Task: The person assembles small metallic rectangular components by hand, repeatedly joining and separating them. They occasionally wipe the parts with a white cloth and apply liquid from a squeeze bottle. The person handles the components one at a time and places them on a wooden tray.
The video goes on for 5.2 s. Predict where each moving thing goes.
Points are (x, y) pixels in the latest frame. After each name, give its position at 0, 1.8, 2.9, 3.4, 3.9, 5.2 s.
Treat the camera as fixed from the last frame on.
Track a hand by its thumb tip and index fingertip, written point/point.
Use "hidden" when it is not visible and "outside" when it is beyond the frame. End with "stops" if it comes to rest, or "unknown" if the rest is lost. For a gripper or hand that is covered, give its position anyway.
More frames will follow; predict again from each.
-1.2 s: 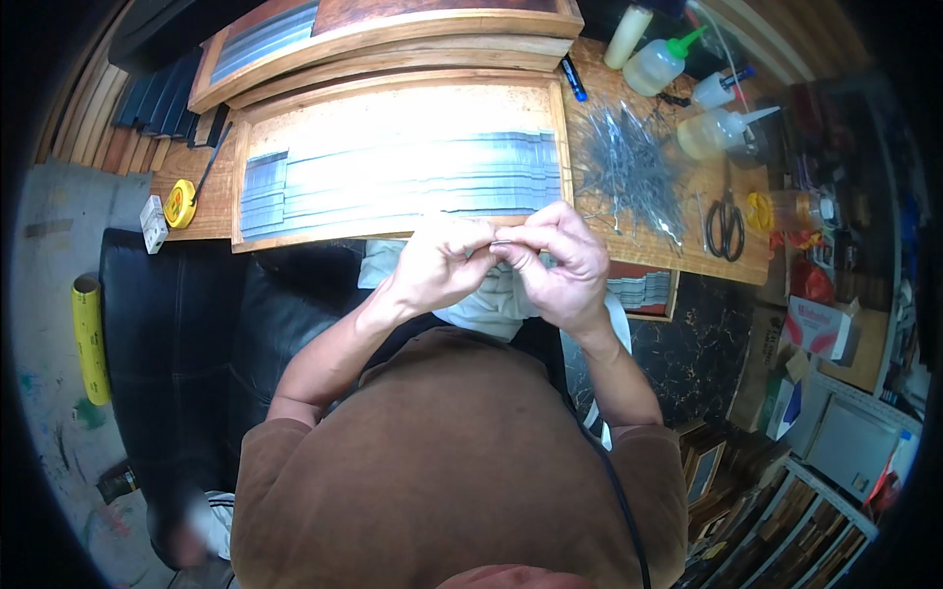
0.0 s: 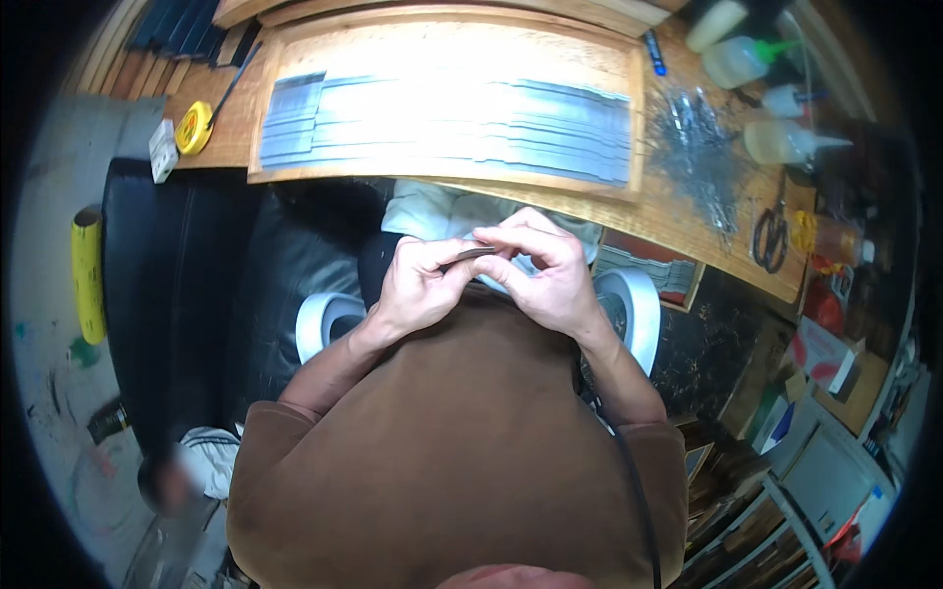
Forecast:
stack of thin metal strips: (474, 255) (480, 275) (457, 252) (495, 282) (494, 278) (512, 254)
left hand: (485, 259)/(491, 248) (482, 281)/(493, 261) (471, 255)/(479, 253) (497, 306)/(512, 279) (500, 300)/(513, 283) (521, 256)/(525, 249)
right hand: (481, 262)/(477, 239) (477, 278)/(475, 264) (479, 319)/(480, 302) (498, 305)/(491, 298) (495, 305)/(492, 299) (485, 306)/(481, 298)

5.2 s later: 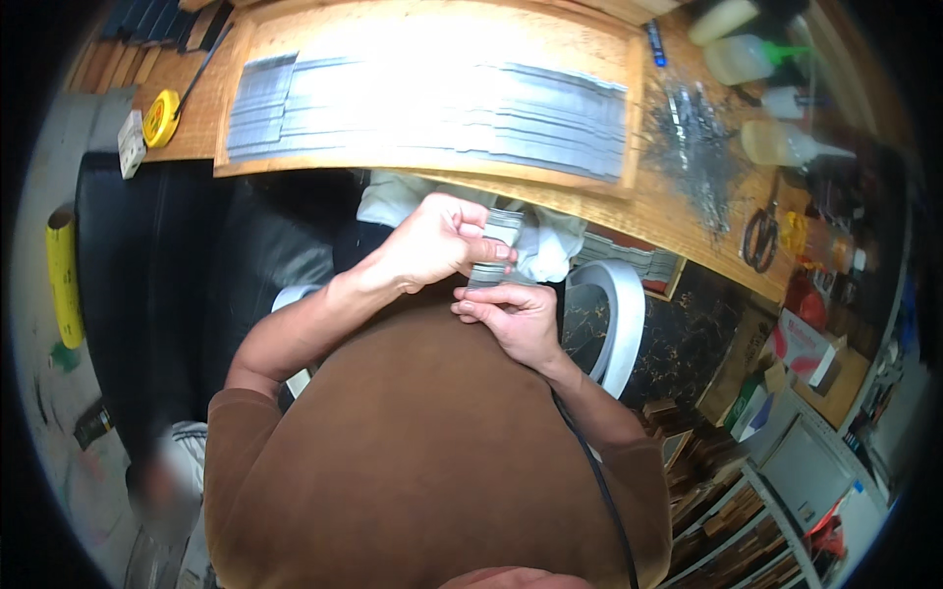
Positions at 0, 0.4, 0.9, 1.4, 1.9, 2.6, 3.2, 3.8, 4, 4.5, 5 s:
stack of thin metal strips: (495, 247) (493, 234) (522, 194) (529, 193) (490, 244) (526, 202) (495, 242) (472, 253) stops
left hand: (505, 250)/(510, 243) (508, 240)/(502, 238) (520, 203)/(546, 188) (540, 211)/(568, 188) (508, 236)/(512, 241) (524, 210)/(559, 198) (503, 249)/(524, 231) (482, 260)/(487, 250) (476, 260)/(480, 250) (470, 257)/(478, 249) (461, 255)/(476, 247)
right hand: (466, 301)/(461, 293) (466, 287)/(462, 280) (529, 209)/(537, 176) (536, 203)/(533, 180) (505, 211)/(494, 222) (533, 209)/(528, 180) (492, 258)/(498, 228) (471, 261)/(469, 244) (470, 259)/(468, 243) (468, 259)/(464, 244) (461, 266)/(460, 244)

